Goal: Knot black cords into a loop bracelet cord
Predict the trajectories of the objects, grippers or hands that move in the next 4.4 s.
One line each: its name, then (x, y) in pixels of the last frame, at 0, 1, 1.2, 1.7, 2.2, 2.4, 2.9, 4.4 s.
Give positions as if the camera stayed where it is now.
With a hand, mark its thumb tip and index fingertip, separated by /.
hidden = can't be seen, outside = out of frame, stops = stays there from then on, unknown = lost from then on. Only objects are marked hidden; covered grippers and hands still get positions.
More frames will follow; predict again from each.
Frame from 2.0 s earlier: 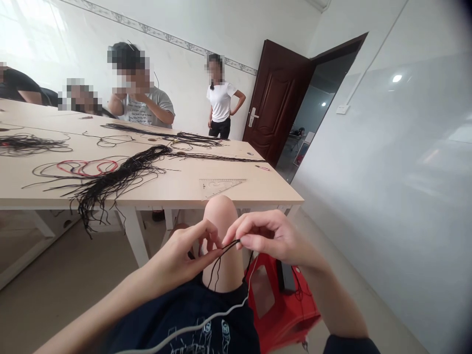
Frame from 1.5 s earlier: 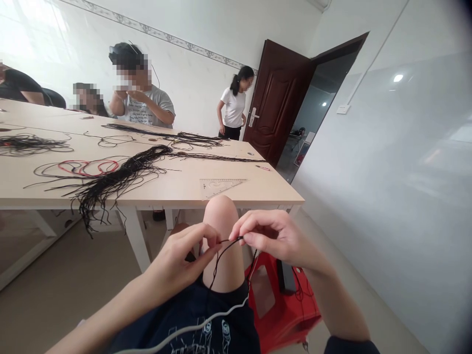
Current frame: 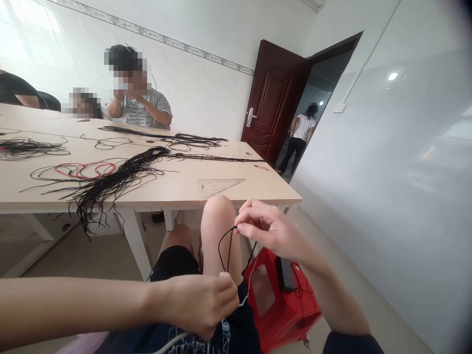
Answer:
black braided cord: (234, 229) (231, 245) (230, 244) (231, 248) (230, 248) (230, 247) (236, 247) (237, 243)
left hand: (223, 316)/(220, 304) (220, 246)/(222, 236) (219, 244)/(224, 241) (222, 241)/(230, 242) (221, 239)/(229, 240) (225, 242)/(224, 238) (213, 229)/(206, 226) (196, 243)/(216, 242)
right hand: (237, 229)/(234, 236) (226, 245)/(227, 256) (225, 244)/(224, 256) (226, 250)/(227, 258) (228, 246)/(223, 256) (232, 250)/(230, 260) (242, 251)/(241, 260) (246, 243)/(247, 252)

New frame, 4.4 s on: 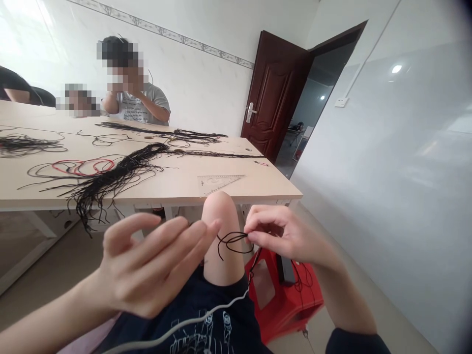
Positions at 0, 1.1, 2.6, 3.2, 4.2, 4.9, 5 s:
black braided cord: (239, 239) (235, 232) (233, 217) (227, 224) (218, 224) (233, 224) (234, 224)
left hand: (197, 239)/(217, 238) (217, 225)/(217, 217) (233, 257)/(237, 258) (233, 232)/(229, 251) (238, 240)/(236, 242) (220, 247)/(217, 239) (215, 245)/(216, 241)
right hand: (248, 239)/(249, 247) (242, 235)/(238, 241) (241, 218)/(237, 225) (232, 223)/(228, 229) (221, 222)/(217, 226) (237, 222)/(236, 229) (238, 221)/(238, 229)

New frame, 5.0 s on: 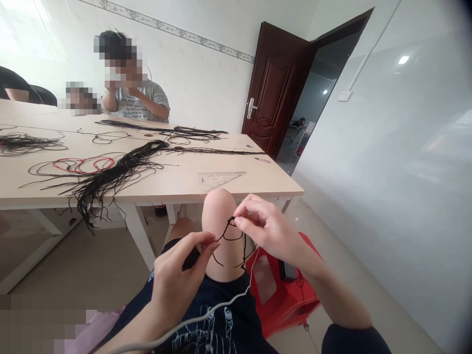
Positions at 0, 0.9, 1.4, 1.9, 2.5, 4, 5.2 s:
black braided cord: (232, 222) (238, 246) (238, 245) (232, 226) (236, 240) (232, 223) (232, 217)
left hand: (213, 244)/(214, 240) (186, 247)/(190, 249) (163, 223)/(158, 229) (212, 232)/(215, 230) (161, 224)/(151, 232) (206, 239)/(212, 236) (228, 222)/(221, 219)
right hand: (237, 220)/(236, 227) (242, 244)/(243, 254) (242, 246)/(246, 255) (236, 225)/(235, 231) (238, 239)/(239, 251) (233, 222)/(232, 230) (234, 217)/(229, 224)

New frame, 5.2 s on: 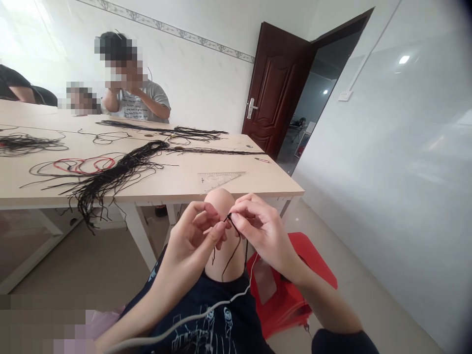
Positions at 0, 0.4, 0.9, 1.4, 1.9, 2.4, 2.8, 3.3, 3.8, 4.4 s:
black braided cord: (229, 217) (230, 221) (236, 223) (240, 222) (243, 225) (240, 227) stops
left hand: (225, 222)/(219, 219) (224, 223)/(227, 226) (228, 223)/(233, 223) (236, 228)/(239, 228) (234, 224)/(241, 224) (231, 221)/(245, 223) (230, 220)/(239, 225) (226, 219)/(235, 228) (227, 218)/(235, 230) (226, 220)/(232, 230)
right hand: (232, 217)/(226, 224) (233, 222)/(225, 227) (239, 223)/(232, 231) (242, 223)/(238, 231) (245, 227)/(239, 233) (243, 229)/(239, 236) (241, 229)/(231, 229) (240, 230)/(233, 237) (237, 235)/(237, 241) (239, 231)/(236, 241)

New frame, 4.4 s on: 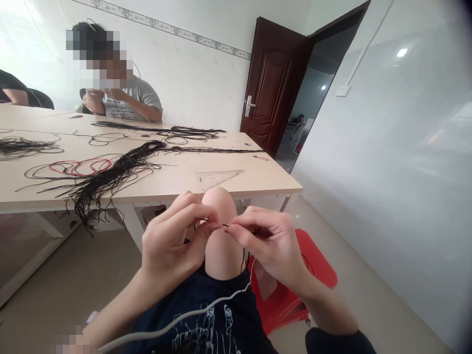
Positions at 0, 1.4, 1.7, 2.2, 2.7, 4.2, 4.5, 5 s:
left hand: (215, 218)/(220, 229) (227, 224)/(232, 232) (228, 221)/(227, 234) (231, 227)/(227, 238) (229, 227)/(230, 237) (227, 216)/(225, 233) (229, 223)/(229, 235) (212, 223)/(210, 231)
right hand: (228, 230)/(225, 240) (235, 232)/(231, 242) (237, 228)/(233, 244) (237, 234)/(235, 247) (234, 235)/(230, 237) (234, 229)/(238, 241) (238, 223)/(237, 240) (247, 227)/(229, 231)

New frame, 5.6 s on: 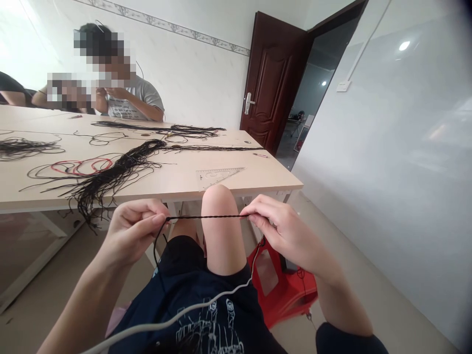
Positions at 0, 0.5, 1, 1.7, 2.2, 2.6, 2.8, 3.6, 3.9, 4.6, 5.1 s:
black braided cord: (214, 216) (213, 213) (211, 210) (209, 222) (217, 224) (232, 227) (231, 227) (236, 234) (239, 243) (236, 244) (228, 250)
left hand: (169, 214)/(165, 221) (175, 217)/(166, 221) (163, 213)/(150, 219) (157, 233)/(149, 230) (166, 228)/(158, 228) (172, 227)/(182, 227) (177, 226)/(183, 233) (193, 234)/(184, 251) (197, 242)/(187, 258) (215, 246)/(218, 261) (206, 270)/(210, 287)
right hand: (251, 217)/(237, 222) (243, 211)/(241, 216) (254, 203)/(243, 205) (264, 212)/(250, 218) (272, 221)/(262, 234) (284, 221)/(274, 232) (281, 222)/(272, 234) (271, 218)/(269, 216) (273, 231)/(267, 220) (235, 262)/(230, 245) (237, 255)/(234, 258)

